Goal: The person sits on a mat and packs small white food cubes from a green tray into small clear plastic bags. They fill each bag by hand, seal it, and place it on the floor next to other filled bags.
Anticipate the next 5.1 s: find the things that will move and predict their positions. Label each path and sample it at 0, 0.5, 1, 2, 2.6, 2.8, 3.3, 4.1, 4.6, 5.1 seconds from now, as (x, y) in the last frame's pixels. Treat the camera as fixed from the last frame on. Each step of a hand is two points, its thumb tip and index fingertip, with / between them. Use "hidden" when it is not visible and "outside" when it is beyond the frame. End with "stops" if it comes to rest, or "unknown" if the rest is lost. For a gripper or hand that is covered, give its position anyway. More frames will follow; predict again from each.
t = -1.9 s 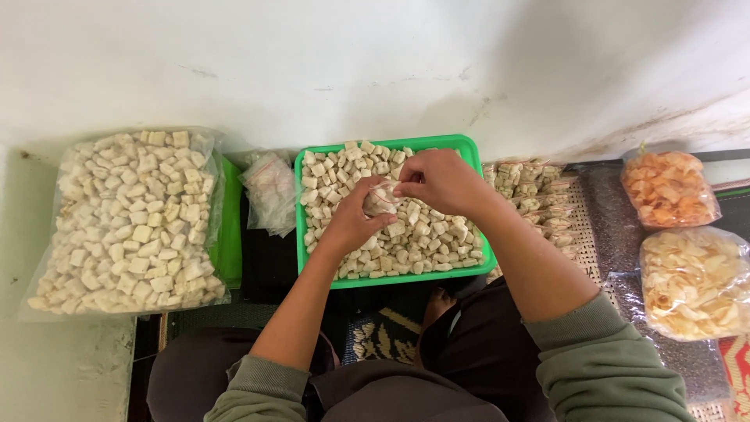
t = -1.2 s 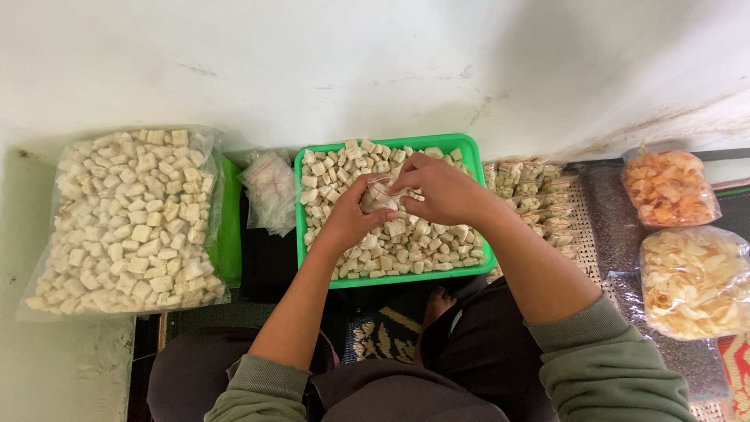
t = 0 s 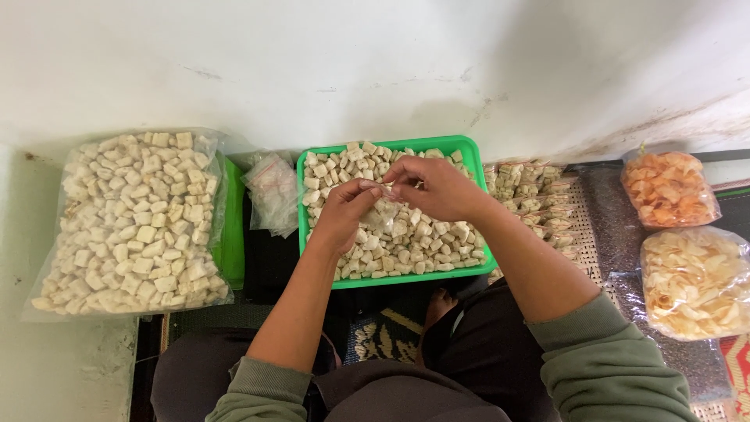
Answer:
small clear plastic bag filled with white cubes: (381, 209) (390, 214) (398, 220) (576, 256) (571, 292) (550, 291) (527, 292) stops
left hand: (381, 189)/(384, 189) (382, 187)/(388, 194) (383, 201)/(382, 198) (410, 247)/(404, 231) (524, 262)/(523, 240) (530, 267)/(528, 244) (511, 260)/(503, 238) (502, 259)/(496, 235) (396, 217)/(395, 201) (274, 213)/(268, 184)
right hand: (397, 190)/(387, 183) (396, 196)/(395, 182) (394, 205)/(394, 202) (583, 244)/(577, 249) (574, 287)/(567, 284) (553, 288)/(545, 284) (526, 294)/(525, 282) (538, 289)/(528, 275) (543, 265)/(543, 252) (371, 186)/(367, 176)

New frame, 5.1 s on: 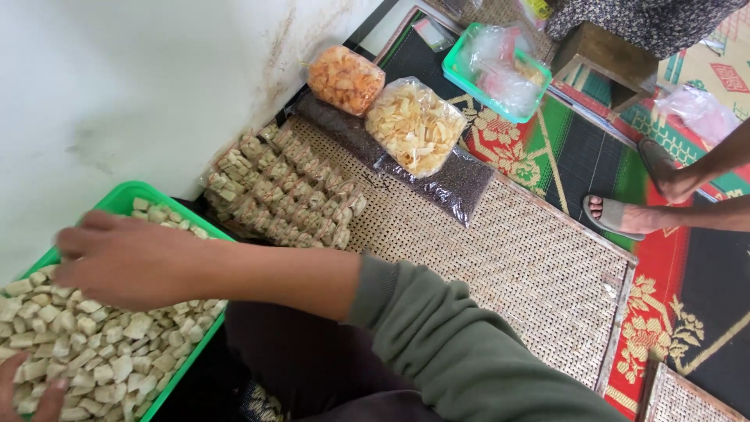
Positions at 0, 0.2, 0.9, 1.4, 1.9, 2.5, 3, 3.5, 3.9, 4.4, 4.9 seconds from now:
left hand: (64, 373)/(28, 352) (87, 371)/(42, 351) (132, 332)/(112, 312) (125, 327)/(120, 315) outside (24, 390)/(3, 375) outside outside/(0, 360) (23, 373)/outside (28, 372)/outside (16, 382)/outside
right hand: (85, 288)/(71, 283) (37, 343)/(18, 340) (165, 272)/(154, 268) (154, 273)/(148, 270) (137, 292)/(134, 289) (131, 316)/(131, 307) (128, 303)/(127, 299) (88, 332)/(94, 332) (29, 343)/(36, 341) (31, 337)/(46, 335) (31, 336)/(47, 334)

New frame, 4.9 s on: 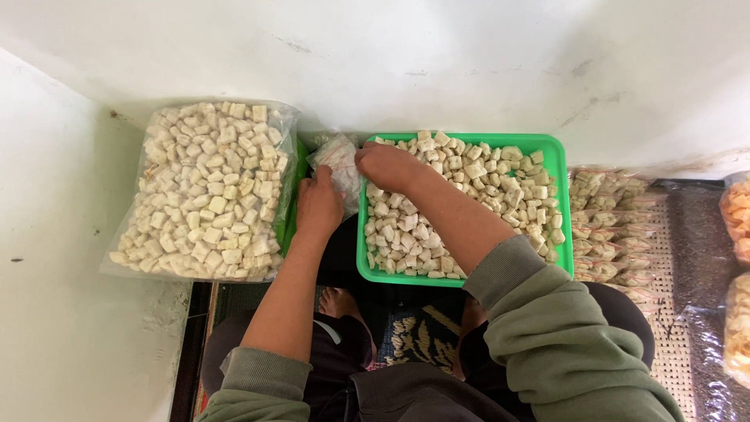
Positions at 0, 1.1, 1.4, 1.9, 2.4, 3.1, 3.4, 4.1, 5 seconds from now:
small clear zip bag with red stripe: (343, 163) (449, 204) (433, 218) (455, 238) (457, 219) (448, 218) (446, 219) (455, 219) (467, 226)
left hand: (341, 191)/(330, 175) (424, 186)/(419, 174) (433, 204)/(424, 184) (469, 225)/(467, 216) (467, 215)/(452, 191) (455, 214)/(444, 186) (454, 212)/(444, 188) (456, 224)/(448, 195) (463, 238)/(474, 194)
right hand: (363, 169)/(368, 175) (457, 247)/(448, 237) (452, 258)/(448, 253) (478, 221)/(476, 213) (471, 216)/(474, 222) (464, 225)/(470, 222) (458, 226)/(464, 219) (479, 215)/(467, 220) (457, 228)/(457, 235)

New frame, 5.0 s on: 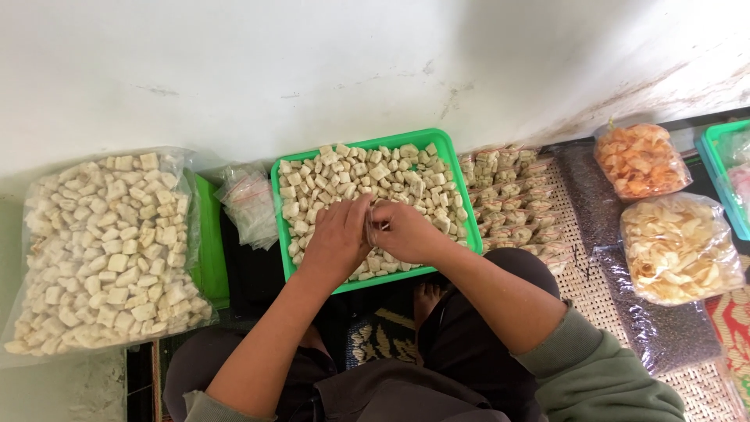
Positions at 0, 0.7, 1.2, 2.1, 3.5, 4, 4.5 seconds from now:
small clear zip bag with red stripe: (370, 225) (363, 217) (358, 202) (328, 199) (361, 212) (355, 210) (356, 215)
small white food cube: hidden hidden hidden (372, 207) (365, 200) (355, 208) (349, 226)
left hand: (372, 237)/(368, 194) (382, 239)/(364, 200) (379, 223)/(356, 191) (352, 212)/(322, 185) (374, 238)/(366, 191) (340, 195)/(355, 194) (343, 198)/(360, 197)
right hand: (360, 229)/(364, 235) (440, 193)/(436, 189) (418, 228)/(412, 206) (375, 221)/(373, 207) (369, 223)/(362, 216) (372, 210)/(370, 199) (370, 223)/(362, 214)

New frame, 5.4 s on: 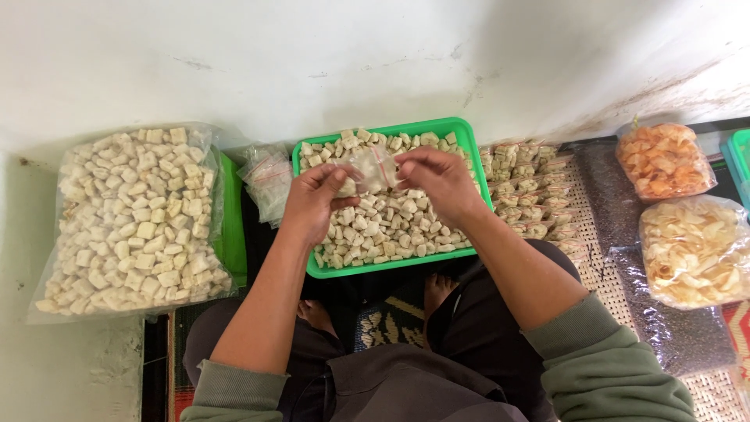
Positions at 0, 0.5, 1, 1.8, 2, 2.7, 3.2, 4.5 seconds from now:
small clear zip bag with red stripe: (368, 170) (348, 166) (342, 162) (332, 152) (331, 151) (334, 153) (338, 154) (367, 175)
small white food cube: (347, 185) (330, 183) (325, 180) (315, 170) (313, 169) (315, 172) (318, 172) hidden
small white food cube: hidden hidden hidden hidden hidden hidden (389, 153) (381, 172)
left hand: (344, 167)/(345, 171) (325, 162)/(331, 166) (319, 157)/(326, 161) (305, 147)/(316, 153) (302, 147)/(314, 151) (303, 150)/(314, 154) (306, 150)/(316, 155) (365, 185)/(354, 171)
right hand: (403, 168)/(399, 159) (401, 195)/(395, 176) (417, 183)/(409, 168) (407, 171)/(404, 158) (419, 172)/(410, 161) (393, 167)/(390, 162) (398, 153)/(395, 143) (386, 180)/(386, 167)

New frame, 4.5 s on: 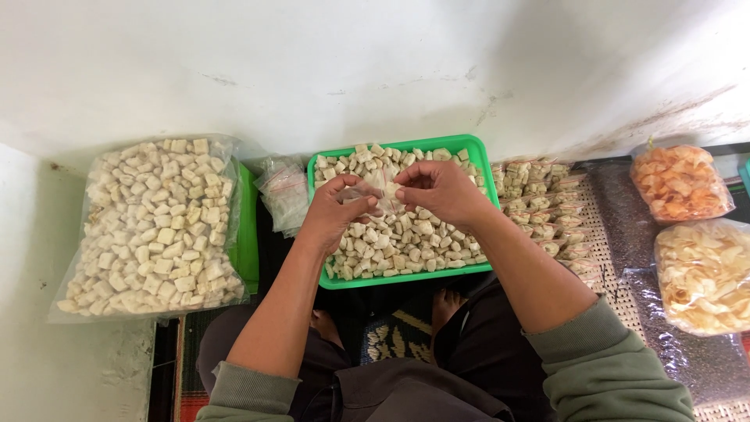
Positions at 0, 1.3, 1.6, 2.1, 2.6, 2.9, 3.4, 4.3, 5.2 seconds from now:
small clear zip bag with red stripe: (380, 190) (374, 187) (374, 189) (373, 186) (376, 187) (373, 181) (371, 179) (356, 168) (348, 169)
small white food cube: (394, 188) (380, 183) (377, 190) (377, 190) (376, 194) (376, 188) (377, 188) (359, 181) (352, 181)
left hand: (378, 200)/(367, 185) (368, 183)/(368, 176) (369, 182)/(372, 177) (376, 195)/(368, 177) (374, 191)/(371, 180) (373, 193)/(366, 178) (375, 198)/(363, 175) (353, 181)/(336, 157) (348, 180)/(329, 154)
right hand: (398, 196)/(399, 182) (388, 195)/(390, 178) (394, 192)/(386, 182) (392, 195)/(389, 186) (387, 199)/(386, 192) (391, 197)/(386, 181) (390, 191)/(385, 181) (431, 177)/(422, 167) (422, 191)/(417, 180)

